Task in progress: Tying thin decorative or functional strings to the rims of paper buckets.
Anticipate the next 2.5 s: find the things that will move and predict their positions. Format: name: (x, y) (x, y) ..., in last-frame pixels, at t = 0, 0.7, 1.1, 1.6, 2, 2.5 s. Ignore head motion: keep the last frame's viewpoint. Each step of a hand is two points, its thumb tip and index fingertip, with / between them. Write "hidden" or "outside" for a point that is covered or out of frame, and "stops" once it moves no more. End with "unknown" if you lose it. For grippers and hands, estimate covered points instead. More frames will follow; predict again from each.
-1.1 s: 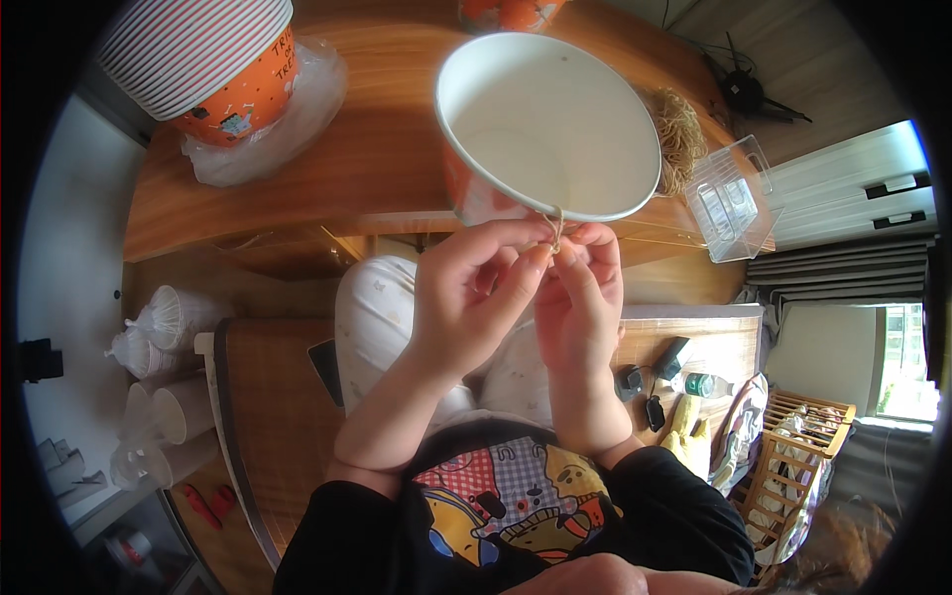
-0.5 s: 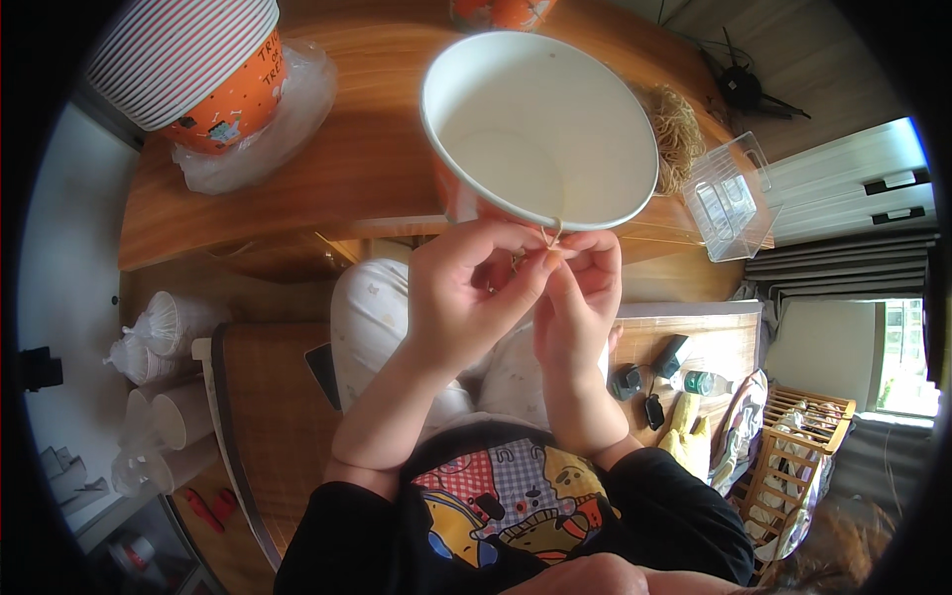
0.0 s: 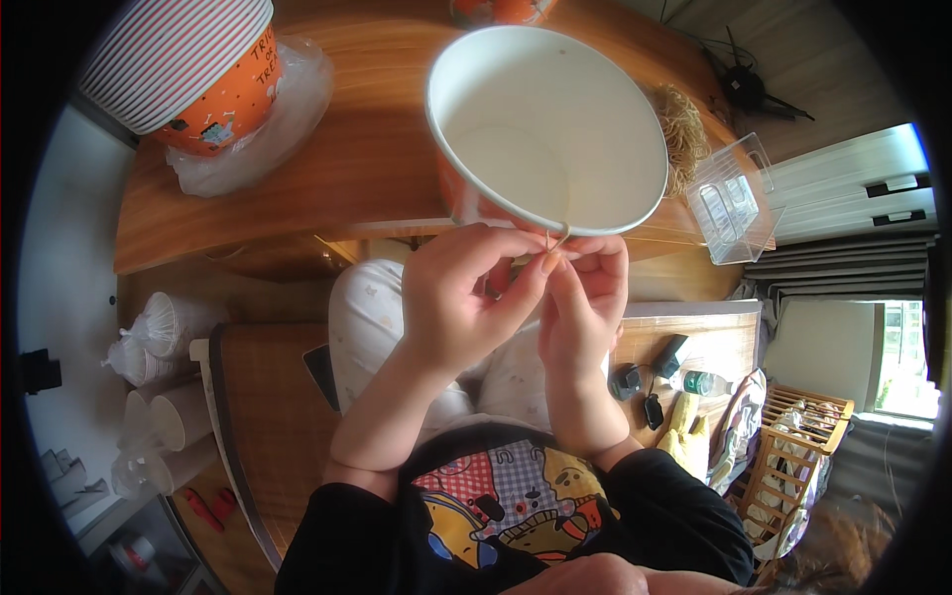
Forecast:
left hand: (539, 255)/(535, 247) (541, 279)/(548, 266) (536, 282)/(544, 262) (538, 294)/(550, 283) (540, 292)/(550, 285) (536, 289)/(557, 281)
right hand: (552, 261)/(579, 244) (595, 313)/(600, 257) (586, 293)/(568, 265) (595, 284)/(574, 263) (593, 285)/(575, 261) (567, 305)/(596, 301)

